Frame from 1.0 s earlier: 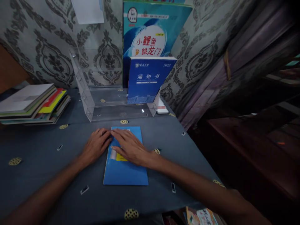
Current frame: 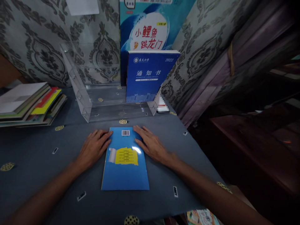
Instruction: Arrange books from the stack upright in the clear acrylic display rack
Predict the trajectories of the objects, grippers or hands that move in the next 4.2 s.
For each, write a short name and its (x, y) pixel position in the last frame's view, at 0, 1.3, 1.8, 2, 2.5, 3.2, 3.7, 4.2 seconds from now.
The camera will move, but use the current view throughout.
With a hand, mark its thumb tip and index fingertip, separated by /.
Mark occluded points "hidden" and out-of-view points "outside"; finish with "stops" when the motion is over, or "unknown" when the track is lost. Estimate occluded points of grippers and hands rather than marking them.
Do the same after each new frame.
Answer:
left hand: (109, 140)/(113, 133) (127, 137)/(130, 133) (127, 137)/(130, 133) (127, 137)/(130, 133) (127, 138)/(129, 133) (117, 134)/(114, 121) (105, 122)/(104, 121) (104, 124)/(104, 124)
right hand: (134, 140)/(130, 128) (140, 164)/(132, 153) (145, 186)/(136, 179) (130, 201)/(121, 188) outside/(106, 190) (136, 189)/(133, 161) (121, 155)/(124, 135) (125, 150)/(126, 133)

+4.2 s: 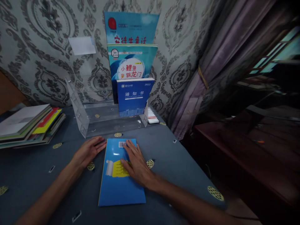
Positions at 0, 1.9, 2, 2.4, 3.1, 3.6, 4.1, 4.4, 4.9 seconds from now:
blue book with yellow heart: (122, 169) (121, 148) (121, 152) (119, 160) stops
smartphone with lit screen: (152, 116) (152, 116) (152, 116) (150, 115) (161, 123) (158, 141) (158, 142) stops
right hand: (120, 161)/(120, 145) (136, 148)/(133, 146) (148, 138)/(146, 141) (150, 119)/(156, 111) (161, 130)/(169, 115) (159, 153)/(168, 132) (158, 152)/(164, 132) (156, 152)/(163, 132) (143, 159)/(142, 146)

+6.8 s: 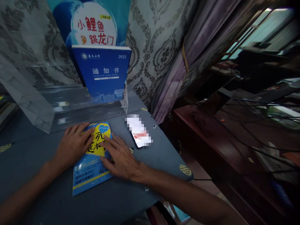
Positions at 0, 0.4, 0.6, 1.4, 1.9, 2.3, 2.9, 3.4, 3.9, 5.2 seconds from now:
blue book with yellow heart: (95, 155) (84, 156) (82, 156) (76, 157) (78, 157) (75, 158) (72, 155) (68, 154) (68, 153) (66, 146)
left hand: (92, 136)/(95, 129) (86, 135)/(90, 130) (87, 135)/(91, 130) (94, 170)/(102, 156) (76, 146)/(74, 132) (75, 146)/(76, 137) (69, 144)/(68, 133) (62, 143)/(69, 130) (54, 140)/(66, 126) (68, 147)/(67, 117)
right hand: (100, 159)/(99, 143) (98, 164)/(93, 150) (99, 162)/(93, 151) (97, 142)/(96, 131) (88, 163)/(91, 142) (88, 163)/(89, 141) (91, 150)/(100, 127) (91, 148)/(91, 141) (92, 148)/(92, 138) (95, 140)/(93, 129)

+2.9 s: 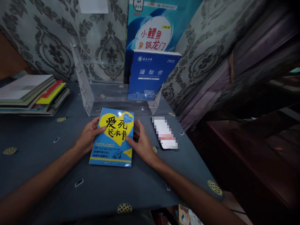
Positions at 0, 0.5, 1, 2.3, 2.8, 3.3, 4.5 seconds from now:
blue book with yellow heart: (114, 136) (116, 134) (117, 132) (121, 124) (122, 125) (137, 91) (156, 68)
left hand: (110, 127)/(107, 119) (107, 125)/(109, 117) (103, 121)/(108, 113) (114, 129)/(114, 105) (108, 127)/(112, 106) (124, 93)/(123, 76) (138, 75)/(139, 56)
right hand: (124, 138)/(131, 120) (128, 135)/(125, 130) (129, 135)/(127, 128) (135, 129)/(131, 120) (135, 131)/(132, 121) (150, 100)/(148, 92) (164, 76)/(162, 70)

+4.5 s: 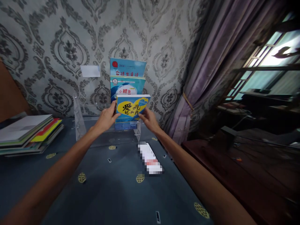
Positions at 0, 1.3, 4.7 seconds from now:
blue book with yellow heart: (131, 109) (128, 115) (128, 114)
thin white booklet: (22, 128) (22, 128) (84, 187)
left hand: (120, 114)/(119, 103) (120, 117)/(115, 112) unknown
right hand: (137, 113)/(136, 109) (139, 115)/(137, 112) outside/(75, 222)

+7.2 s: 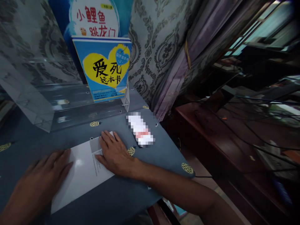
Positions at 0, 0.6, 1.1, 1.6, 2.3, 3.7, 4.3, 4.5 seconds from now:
thin white booklet: (85, 167) (88, 156) (88, 156) (88, 157) (88, 157) (100, 149) stops
right hand: (94, 155)/(99, 138) (93, 160)/(94, 150) (91, 162)/(92, 150) (96, 159)/(94, 154) (95, 158)/(93, 154) (95, 188)/(95, 182) (91, 160)/(87, 144) (92, 154)/(95, 137)

